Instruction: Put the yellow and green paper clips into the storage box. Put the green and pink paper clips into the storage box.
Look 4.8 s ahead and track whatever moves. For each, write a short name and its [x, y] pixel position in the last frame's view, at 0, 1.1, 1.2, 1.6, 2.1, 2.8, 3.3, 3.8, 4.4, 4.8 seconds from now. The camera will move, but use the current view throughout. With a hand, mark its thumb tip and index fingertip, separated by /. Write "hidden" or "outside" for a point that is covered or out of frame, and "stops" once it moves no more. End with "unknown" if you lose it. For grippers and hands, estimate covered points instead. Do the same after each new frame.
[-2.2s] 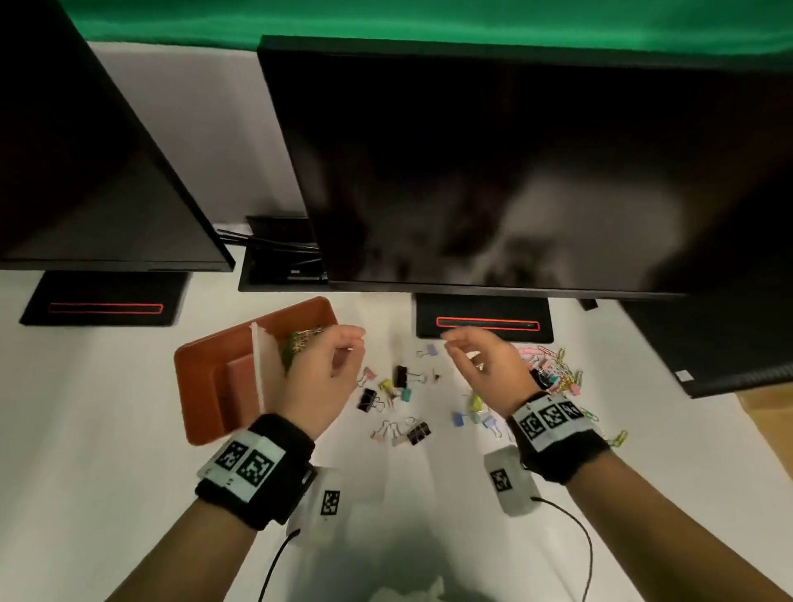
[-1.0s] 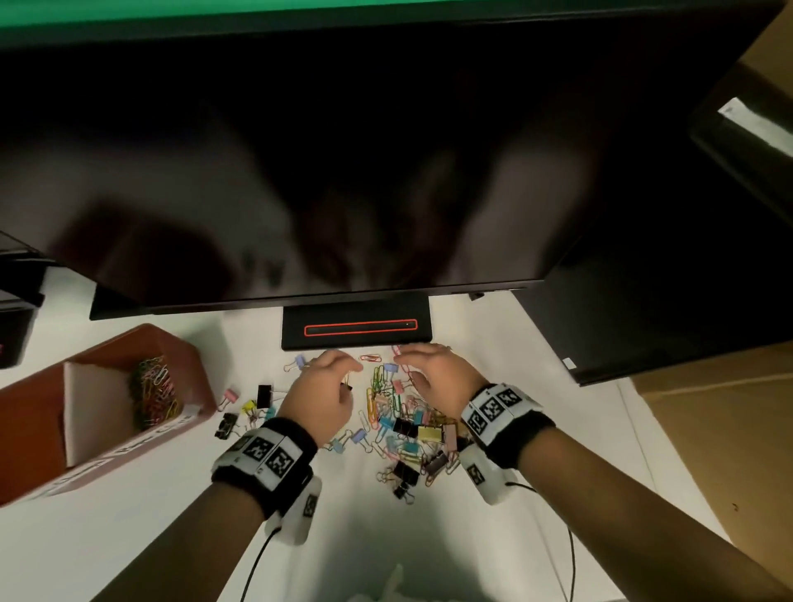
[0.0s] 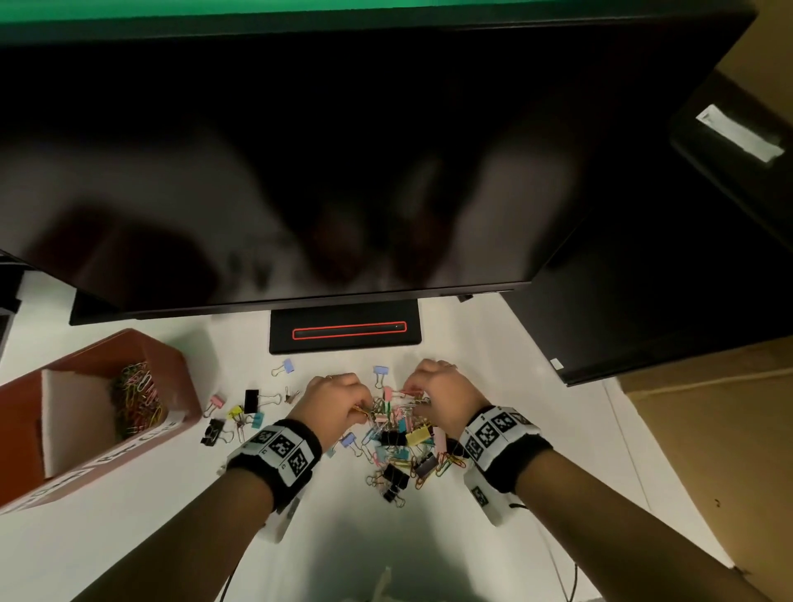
bunch of pink and yellow paper clips: hidden [169, 384] [100, 392] [78, 421] hidden hidden hidden hidden hidden hidden
pink paper clip: [404, 396] [233, 379] [140, 381] hidden hidden hidden hidden hidden hidden hidden
left hand: [368, 412]/[373, 400] [169, 396]/[164, 405] [97, 401]/[94, 410] [76, 422]/[84, 395] [262, 397]/[248, 361] [236, 371]/[252, 361] [337, 399]/[340, 388] [374, 425]/[367, 394] [355, 434]/[344, 439] [336, 422]/[331, 428]
right hand: [416, 406]/[404, 385] [240, 389]/[238, 379] [154, 391]/[149, 381] [135, 380]/[120, 366] [405, 398]/[395, 383] [389, 405]/[384, 399] [411, 395]/[400, 379] [404, 395]/[399, 392] [430, 424]/[416, 408] [430, 421]/[426, 416]

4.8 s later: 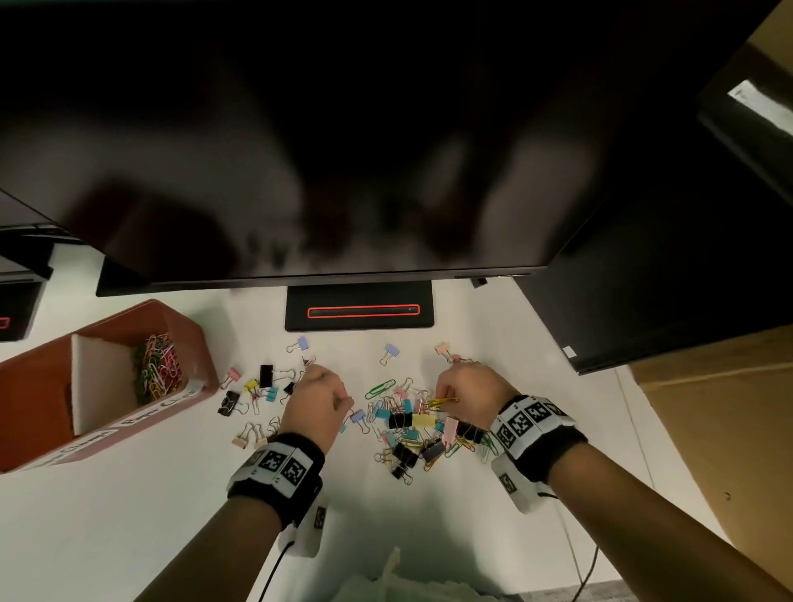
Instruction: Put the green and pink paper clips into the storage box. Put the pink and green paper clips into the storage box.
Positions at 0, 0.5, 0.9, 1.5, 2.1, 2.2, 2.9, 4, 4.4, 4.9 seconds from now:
bunch of yellow paper clips: [437, 402] [446, 379] [436, 400] [433, 396] [194, 344] [132, 345] hidden hidden hidden hidden
large green paper clip: [379, 389] [379, 389] [379, 389] [379, 389] [379, 389] [379, 389] [379, 389] [379, 389] [379, 389] [370, 374]
black binder clip: hidden hidden hidden hidden hidden hidden hidden [352, 374] [334, 352] [334, 352]
left hand: [348, 398]/[342, 404] [368, 401]/[376, 380] [368, 395]/[371, 380] [360, 391]/[367, 386] [135, 362]/[133, 356] [117, 357]/[125, 354] [357, 420]/[368, 391] [349, 378]/[350, 361] [369, 402]/[372, 388] [366, 392]/[365, 391]
right hand: [439, 402]/[436, 397] [449, 384]/[446, 377] [448, 396]/[435, 393] [446, 395]/[443, 400] [191, 352]/[201, 348] [133, 360]/[139, 346] [423, 430]/[432, 402] [410, 389]/[419, 373] [427, 380]/[421, 382] [415, 402]/[403, 402]

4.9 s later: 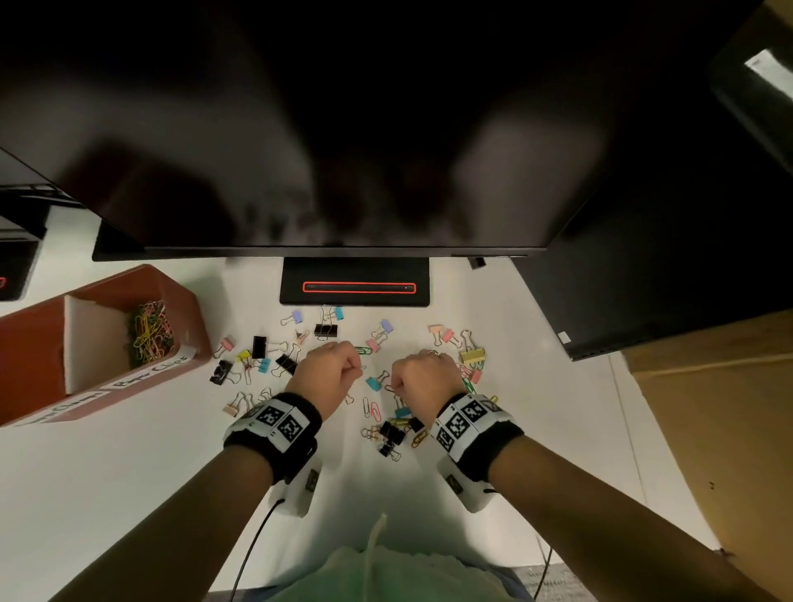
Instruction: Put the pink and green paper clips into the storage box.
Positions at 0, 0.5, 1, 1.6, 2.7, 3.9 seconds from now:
large green paper clip: [363, 350] [362, 355] [366, 380] [372, 412] [369, 404] hidden
left hand: [358, 368]/[357, 367] [356, 356]/[354, 349] [365, 380]/[371, 378] [371, 409]/[370, 406] [365, 397]/[364, 393] [103, 343]/[109, 314]
right hand: [407, 380]/[395, 380] [449, 373]/[448, 371] [477, 369]/[464, 355] [482, 375]/[474, 361] [489, 408]/[483, 399] [117, 338]/[115, 317]

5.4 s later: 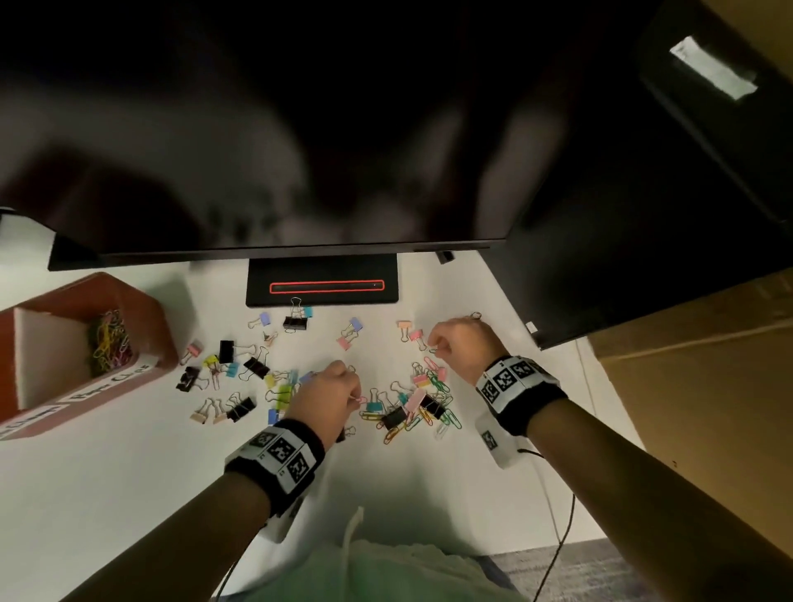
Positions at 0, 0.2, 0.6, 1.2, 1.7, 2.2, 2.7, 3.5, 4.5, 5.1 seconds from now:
bunch of green paper clips: hidden hidden hidden hidden [428, 372] [452, 382] [442, 409] [427, 408] hidden hidden
black binder clip: [432, 406] [432, 406] [432, 406] [432, 406] [432, 406] [432, 406] [432, 406] [432, 406] hidden [432, 367]
left hand: [358, 398]/[357, 394] [358, 396]/[359, 397] [374, 422]/[380, 412] [371, 403]/[374, 397] [357, 396]/[362, 394] [359, 387]/[360, 388] [376, 386]/[378, 381] [320, 362]/[327, 358] [121, 350]/[137, 326] [352, 384]/[363, 372]
right hand: [438, 346]/[431, 341] [443, 365]/[442, 364] [455, 372]/[455, 369] [439, 369]/[428, 367] [440, 367]/[433, 366] [461, 387]/[456, 383] [452, 415]/[439, 397] [441, 409]/[435, 409] [216, 353]/[205, 345] [437, 373]/[444, 369]

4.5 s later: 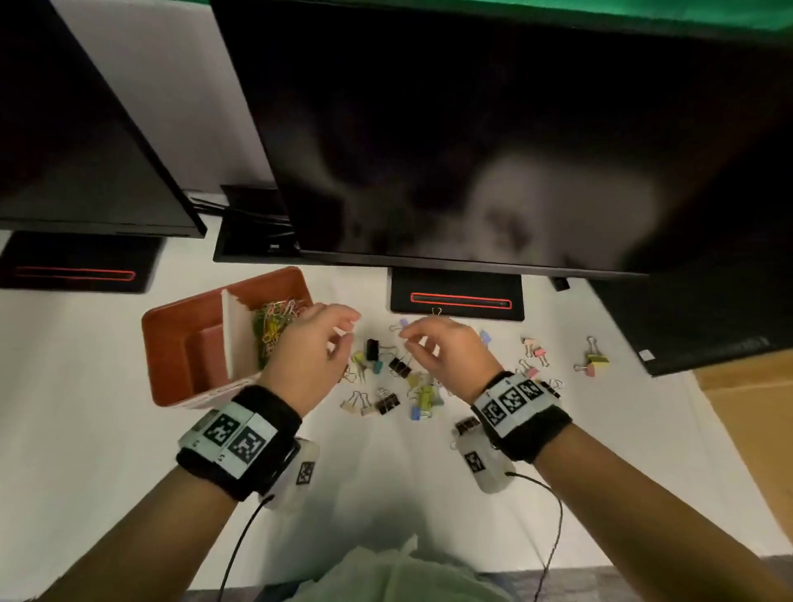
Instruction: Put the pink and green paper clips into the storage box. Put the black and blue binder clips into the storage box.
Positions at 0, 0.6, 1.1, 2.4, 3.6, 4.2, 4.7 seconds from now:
green paper clip: hidden hidden hidden [550, 417] [567, 458] [555, 459] [544, 459]
bunch of orange and pink paper clips: hidden hidden hidden [537, 425] [523, 417] [522, 403] [353, 326]
black binder clip: hidden [569, 381] hidden [591, 383] stops
left hand: [346, 333]/[359, 314] [489, 390]/[495, 380] [514, 390]/[512, 393] [521, 428]/[522, 424] [525, 414]/[519, 409] [525, 405]/[520, 402] [362, 331]/[349, 327]
right hand: [408, 345]/[396, 338] [566, 388]/[569, 385] [557, 398]/[551, 373] [556, 420]/[555, 415] [572, 450]/[567, 447] [565, 451]/[556, 447] [550, 454]/[542, 451]

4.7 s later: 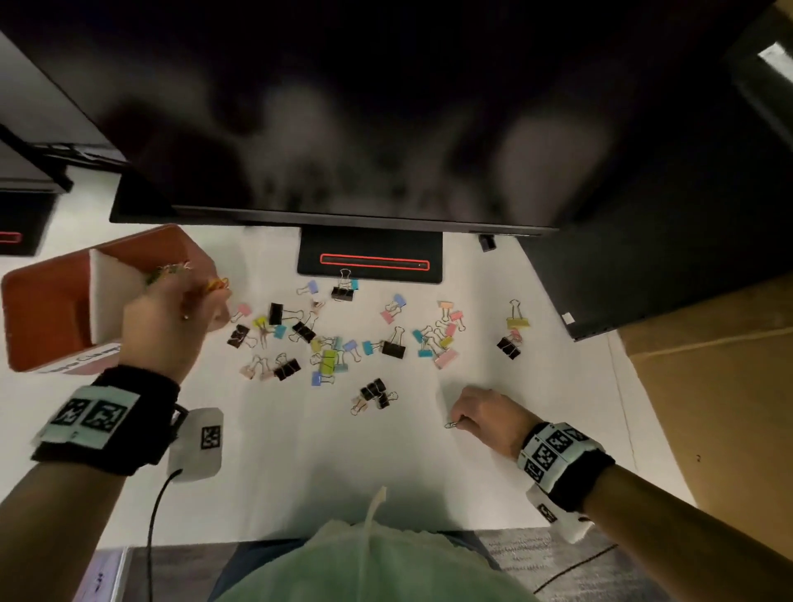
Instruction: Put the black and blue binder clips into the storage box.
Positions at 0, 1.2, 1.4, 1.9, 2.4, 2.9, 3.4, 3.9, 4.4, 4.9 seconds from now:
black binder clip: [238, 335] [238, 335] [238, 335] [238, 335] [238, 335] [238, 335] [238, 335] [238, 335] [232, 354] [190, 359]
black binder clip: [286, 369] [286, 369] [286, 369] [286, 369] [286, 369] [286, 369] [286, 369] [286, 369] [289, 371] [266, 364]
black binder clip: [342, 293] [342, 293] [342, 293] [342, 293] [342, 293] [338, 291] [339, 325] stops
black binder clip: [393, 349] hidden hidden [379, 366] hidden hidden hidden hidden hidden hidden
black binder clip: [304, 331] [302, 333] [309, 329] [309, 329] [309, 329] [309, 329] [309, 329] [301, 358] hidden hidden
left hand: [225, 291]/[215, 287] [247, 368]/[255, 343] [257, 366]/[264, 346] [267, 356]/[274, 341] [275, 358]/[268, 357] [267, 362]/[267, 361] [256, 346]/[258, 352] [168, 299]/[171, 282] [244, 387]/[252, 372] [204, 383]/[207, 371]
right hand: [455, 419]/[451, 417] [307, 366]/[300, 345] [334, 364]/[328, 340] [379, 364]/[383, 317] [361, 399]/[357, 346] [317, 347]/[316, 305] [346, 392]/[345, 337] [306, 383]/[301, 338] [295, 379]/[284, 366] [263, 375]/[253, 361]

